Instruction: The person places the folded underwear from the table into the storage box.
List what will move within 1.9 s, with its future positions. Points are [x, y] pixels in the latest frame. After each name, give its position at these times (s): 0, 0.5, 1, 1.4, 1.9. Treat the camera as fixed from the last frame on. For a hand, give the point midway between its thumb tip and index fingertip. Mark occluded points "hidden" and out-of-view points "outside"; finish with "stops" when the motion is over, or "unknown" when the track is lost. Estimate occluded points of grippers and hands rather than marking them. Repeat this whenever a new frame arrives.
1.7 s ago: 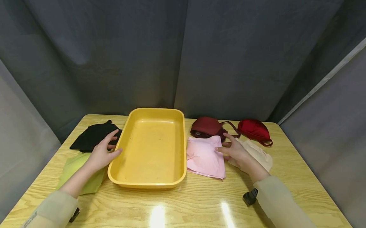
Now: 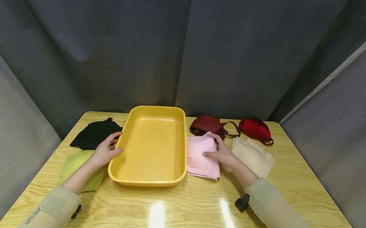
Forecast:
folded pink bra: [203, 156] [205, 152] [209, 146] [212, 142] [210, 136]
right hand: [210, 144] [213, 141] [218, 135] [220, 130] [220, 123]

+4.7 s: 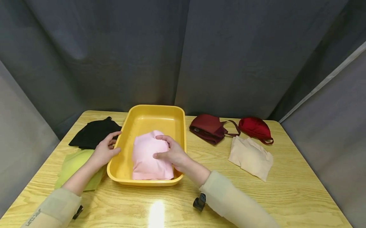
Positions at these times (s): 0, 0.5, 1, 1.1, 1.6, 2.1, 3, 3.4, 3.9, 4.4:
right hand: [161, 146] [158, 152] [160, 156] [160, 157] [160, 157] [159, 151] [164, 147] [175, 141] [192, 135] [213, 131]

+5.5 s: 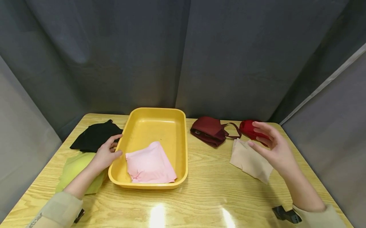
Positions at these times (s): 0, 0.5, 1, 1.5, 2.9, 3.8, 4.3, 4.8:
folded beige bra: [252, 160] [252, 160] [252, 160] [252, 160] [251, 160] [250, 157] [249, 155] [247, 153]
right hand: [255, 133] [261, 135] [266, 140] [263, 145] [256, 149] [256, 146] [254, 145] [253, 141]

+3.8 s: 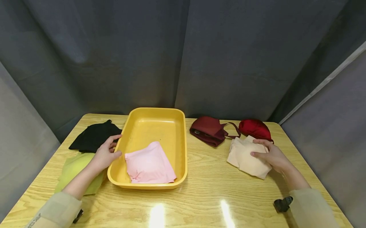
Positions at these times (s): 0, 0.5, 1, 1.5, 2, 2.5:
folded beige bra: [249, 156] [248, 155] [247, 153] [243, 149] [237, 144] [227, 137]
right hand: [256, 146] [254, 144] [253, 141] [250, 137] [245, 132] [236, 125]

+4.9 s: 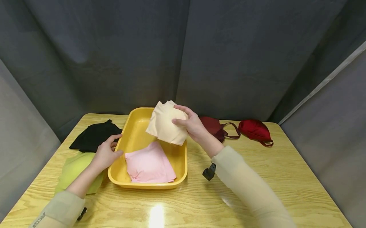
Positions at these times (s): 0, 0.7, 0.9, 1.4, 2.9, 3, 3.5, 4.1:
folded beige bra: [168, 124] [163, 125] [163, 126] [160, 130] [160, 133] stops
right hand: [179, 114] [173, 117] [172, 119] [169, 122] [169, 125] [169, 125] [170, 124] [167, 135]

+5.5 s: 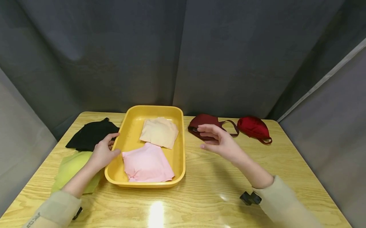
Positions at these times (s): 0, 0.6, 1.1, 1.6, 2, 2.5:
right hand: [205, 136] [227, 128] [234, 123] [234, 121] [228, 121] [223, 121]

